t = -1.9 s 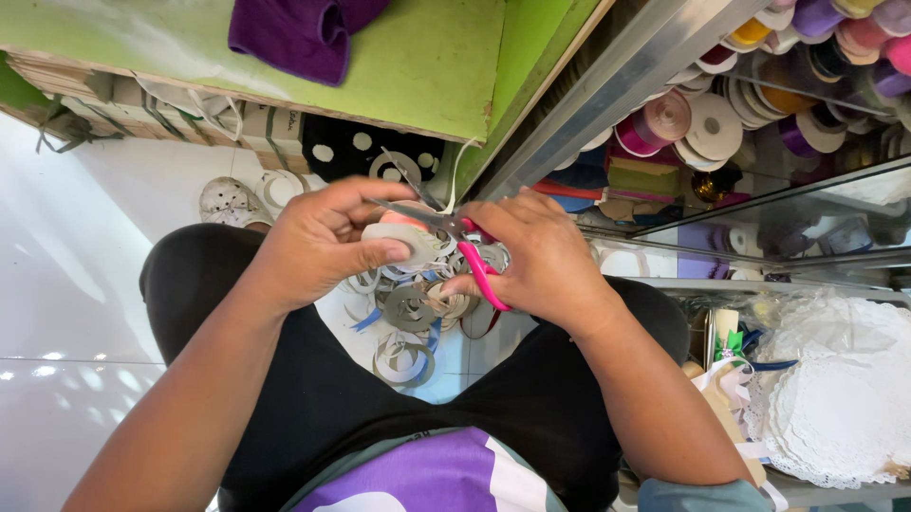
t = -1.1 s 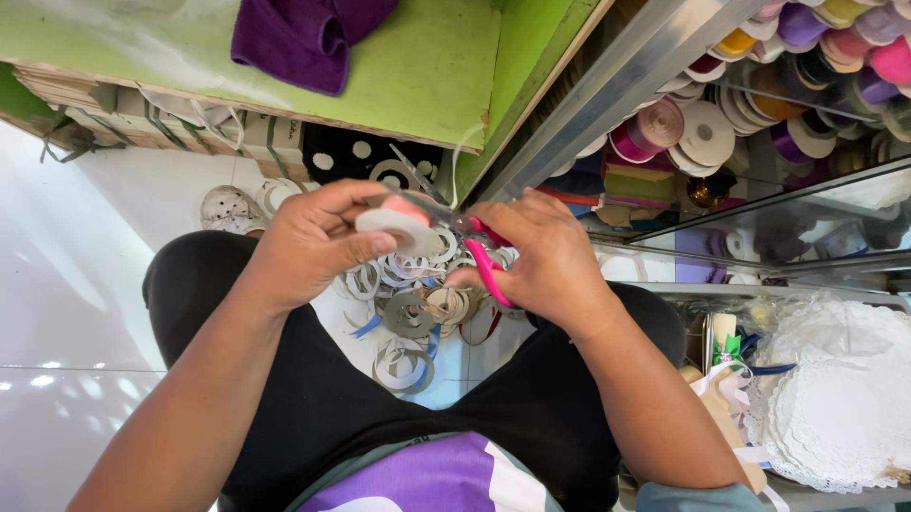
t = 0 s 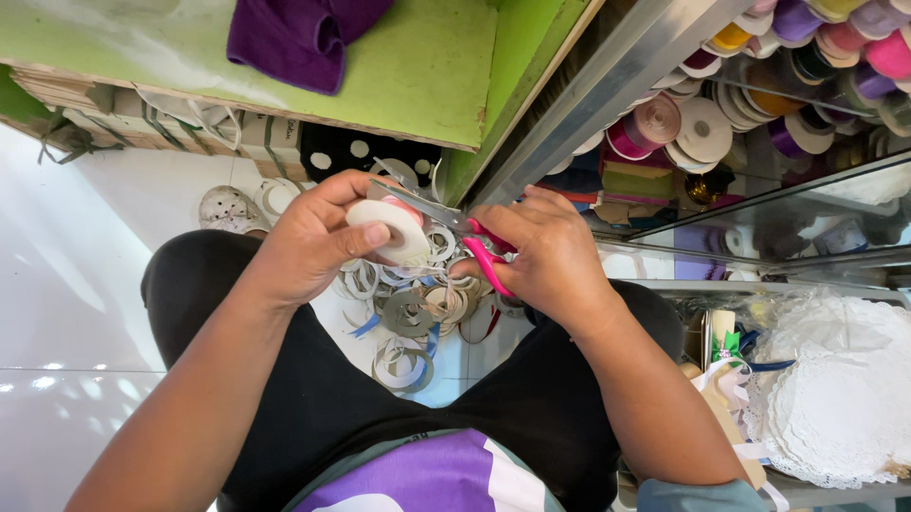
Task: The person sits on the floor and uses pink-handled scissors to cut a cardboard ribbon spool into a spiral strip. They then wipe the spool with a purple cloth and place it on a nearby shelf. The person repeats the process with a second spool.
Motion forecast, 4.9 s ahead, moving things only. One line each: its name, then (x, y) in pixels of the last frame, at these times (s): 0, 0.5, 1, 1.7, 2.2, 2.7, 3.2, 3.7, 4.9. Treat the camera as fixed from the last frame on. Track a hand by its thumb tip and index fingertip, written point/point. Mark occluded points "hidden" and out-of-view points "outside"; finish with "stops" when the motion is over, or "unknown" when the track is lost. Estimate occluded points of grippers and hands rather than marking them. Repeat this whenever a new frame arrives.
pink-handled scissors: (460, 225) (452, 235) (455, 233) (457, 234) (485, 226) (542, 168) (535, 156) (538, 161) (461, 206)
cardboard spool of peach ribbon: (391, 223) (390, 238) (390, 232) (384, 228) (390, 213) (456, 260) (452, 235) (465, 207) (407, 184)
left hand: (388, 234)/(398, 196) (391, 259)/(400, 213) (395, 264)/(396, 222) (392, 256)/(393, 201) (401, 250)/(399, 188) (454, 288)/(460, 229) (449, 265)/(450, 206) (428, 239)/(431, 167) (400, 193)/(401, 158)
right hand: (452, 266)/(474, 223) (449, 283)/(467, 232) (449, 280)/(467, 233) (456, 285)/(471, 235) (457, 263)/(475, 216) (469, 244)/(480, 194) (481, 209)/(484, 165) (475, 223)/(485, 172) (436, 272)/(462, 210)

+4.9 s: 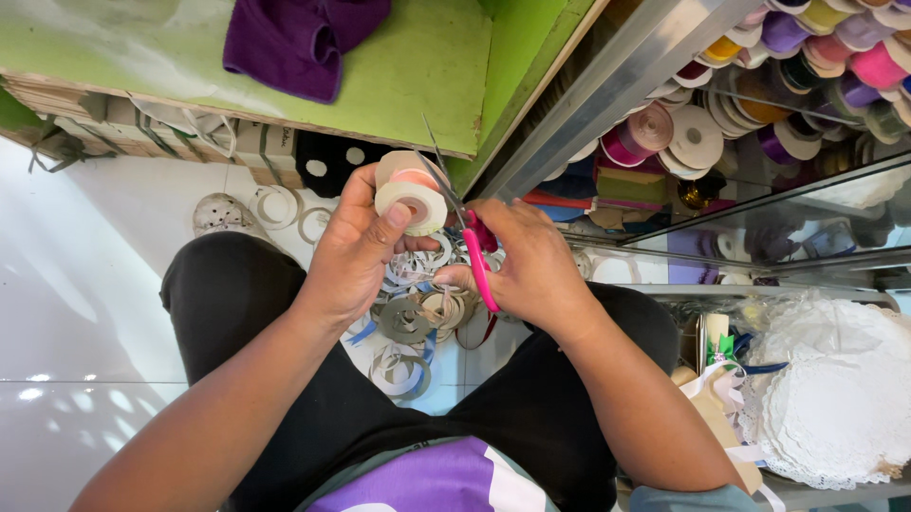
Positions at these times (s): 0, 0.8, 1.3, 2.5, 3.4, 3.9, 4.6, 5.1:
pink-handled scissors: (463, 216) (470, 223) (468, 235) (450, 257) (459, 244) (454, 250) (454, 239) (454, 248)
cardboard spool of peach ribbon: (410, 195) (414, 206) (410, 221) (396, 265) (395, 244) (394, 254) (395, 236) (393, 246)
left hand: (404, 204)/(404, 170) (409, 221)/(404, 178) (409, 240)/(406, 193) (398, 283)/(413, 244) (396, 268)/(407, 225) (390, 279)/(403, 236) (406, 263)/(411, 220) (401, 275)/(408, 237)
right hand: (438, 282)/(464, 220) (447, 279)/(476, 227) (453, 294)/(474, 239) (452, 324)/(455, 260) (455, 300)/(469, 243) (456, 308)/(465, 252) (441, 302)/(459, 230) (448, 308)/(464, 245)

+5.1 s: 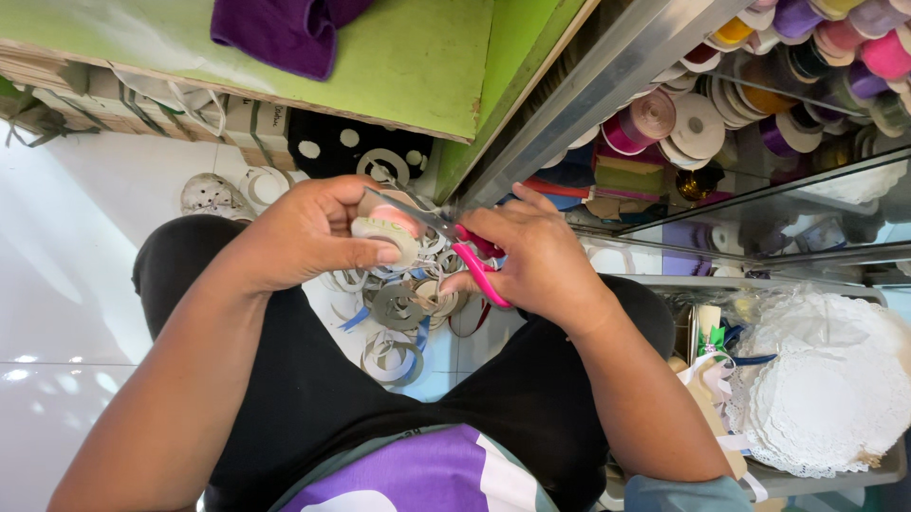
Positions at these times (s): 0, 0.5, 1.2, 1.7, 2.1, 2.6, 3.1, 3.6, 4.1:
pink-handled scissors: (451, 232) (447, 232) (451, 223) (451, 226) (458, 222) (459, 229) (454, 234) (451, 200) (411, 59)
cardboard spool of peach ribbon: (389, 229) (394, 232) (403, 221) (399, 227) (391, 210) (391, 215) (392, 227) (344, 170) (211, 166)
left hand: (397, 258)/(404, 219) (401, 260)/(411, 220) (402, 248)/(406, 212) (402, 253)/(413, 210) (396, 233)/(401, 190) (393, 244)/(401, 183) (391, 253)/(397, 208) (362, 207)/(349, 140) (221, 171)/(245, 128)
right hand: (443, 294)/(461, 229) (440, 307)/(455, 229) (438, 299)/(457, 218) (438, 302)/(454, 222) (446, 285)/(465, 226) (450, 286)/(470, 226) (445, 291)/(464, 232) (439, 249)/(456, 184) (411, 114)/(403, 24)

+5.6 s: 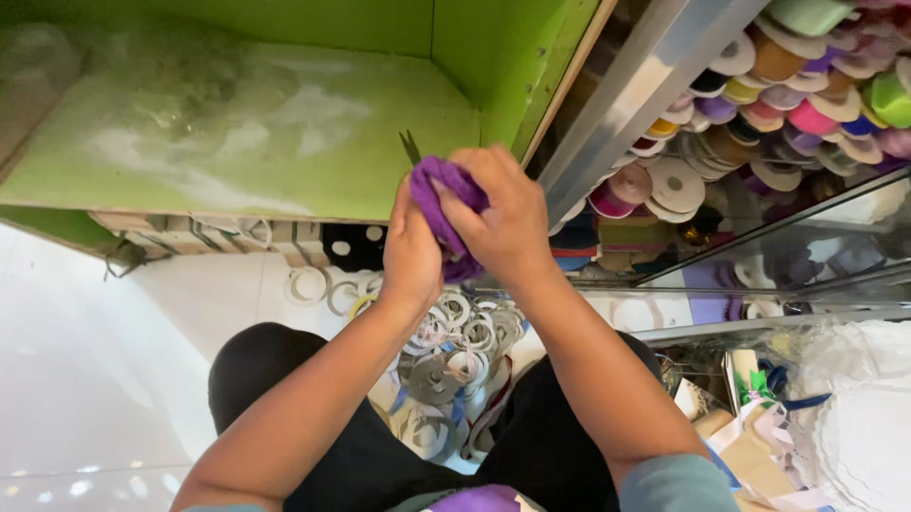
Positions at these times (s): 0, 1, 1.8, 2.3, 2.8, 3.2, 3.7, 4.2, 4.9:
cardboard spool of peach ribbon: hidden (364, 202) (351, 207) (341, 198) (393, 211) (385, 212) (396, 213) (373, 210) (366, 205)
purple cloth: (447, 210) (422, 236) (405, 229) (406, 259) (417, 242) (418, 239) (395, 252) (418, 260) (404, 267)
left hand: (408, 180)/(434, 191) (341, 172)/(362, 185) (324, 175)/(346, 185) (284, 171)/(339, 170) (375, 185)/(392, 161) (359, 188)/(387, 193) (386, 194)/(411, 195) (351, 189)/(389, 179) (341, 178)/(377, 172)
right hand: (435, 203)/(443, 175) (423, 215)/(433, 194) (395, 239)/(399, 209) (403, 216)/(398, 210) (439, 197)/(433, 187) (425, 217)/(430, 194) (393, 244)/(392, 221) (418, 236)/(421, 215) (401, 256)/(397, 232)

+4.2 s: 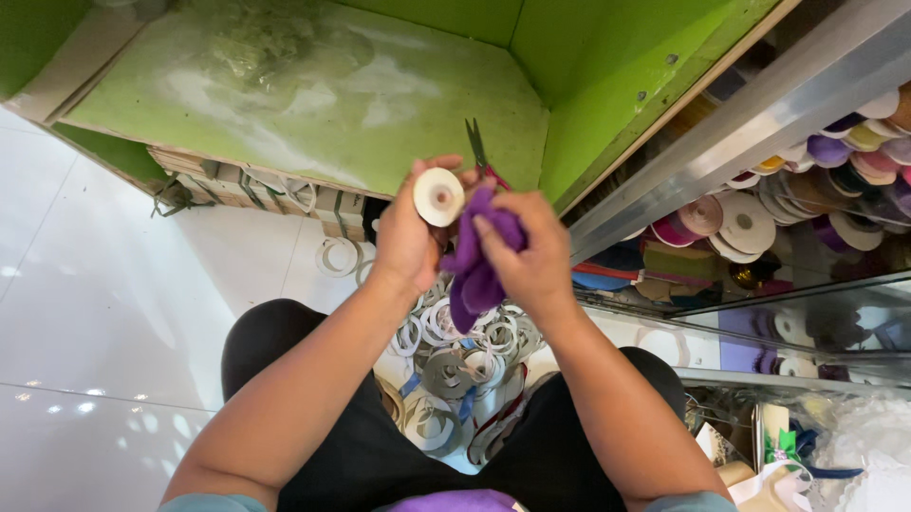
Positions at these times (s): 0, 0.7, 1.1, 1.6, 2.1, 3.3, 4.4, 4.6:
cardboard spool of peach ribbon: (438, 196) (430, 190) (460, 191) (475, 218) (466, 204) (464, 216) (463, 232) (455, 208)
purple cloth: (481, 256) (459, 261) (469, 245) (513, 210) (498, 242) (487, 243) (510, 234) (483, 254)
left hand: (421, 171)/(460, 167) (412, 158)/(449, 158) (454, 175)/(460, 186) (467, 191)/(482, 195) (466, 189)/(478, 169) (466, 192)/(472, 195) (464, 187)/(467, 197) (454, 181)/(451, 183)
right hand: (477, 231)/(486, 209) (455, 247)/(456, 222) (473, 231)/(476, 211) (533, 203)/(522, 181) (512, 218)/(503, 191) (508, 222)/(494, 206) (532, 205)/(529, 180) (489, 235)/(499, 201)

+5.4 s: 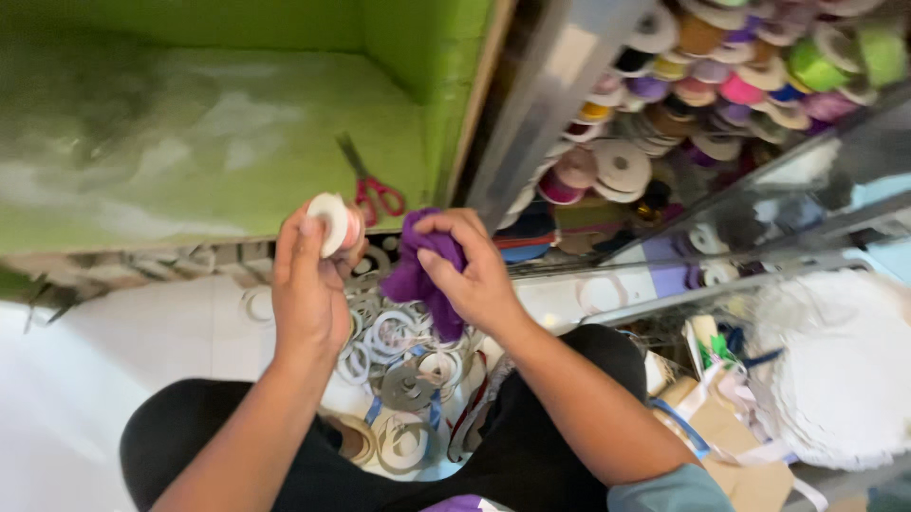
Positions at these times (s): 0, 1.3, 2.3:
cardboard spool of peach ribbon: (333, 226) (686, 111) (646, 10)
purple cloth: (426, 270) (347, 170) (347, 170)
left hand: (312, 222)/(321, 208) (517, 260)/(526, 212) (456, 264)/(470, 237)
right hand: (422, 254)/(417, 225) (671, 143)/(697, 110) (661, 11)/outside

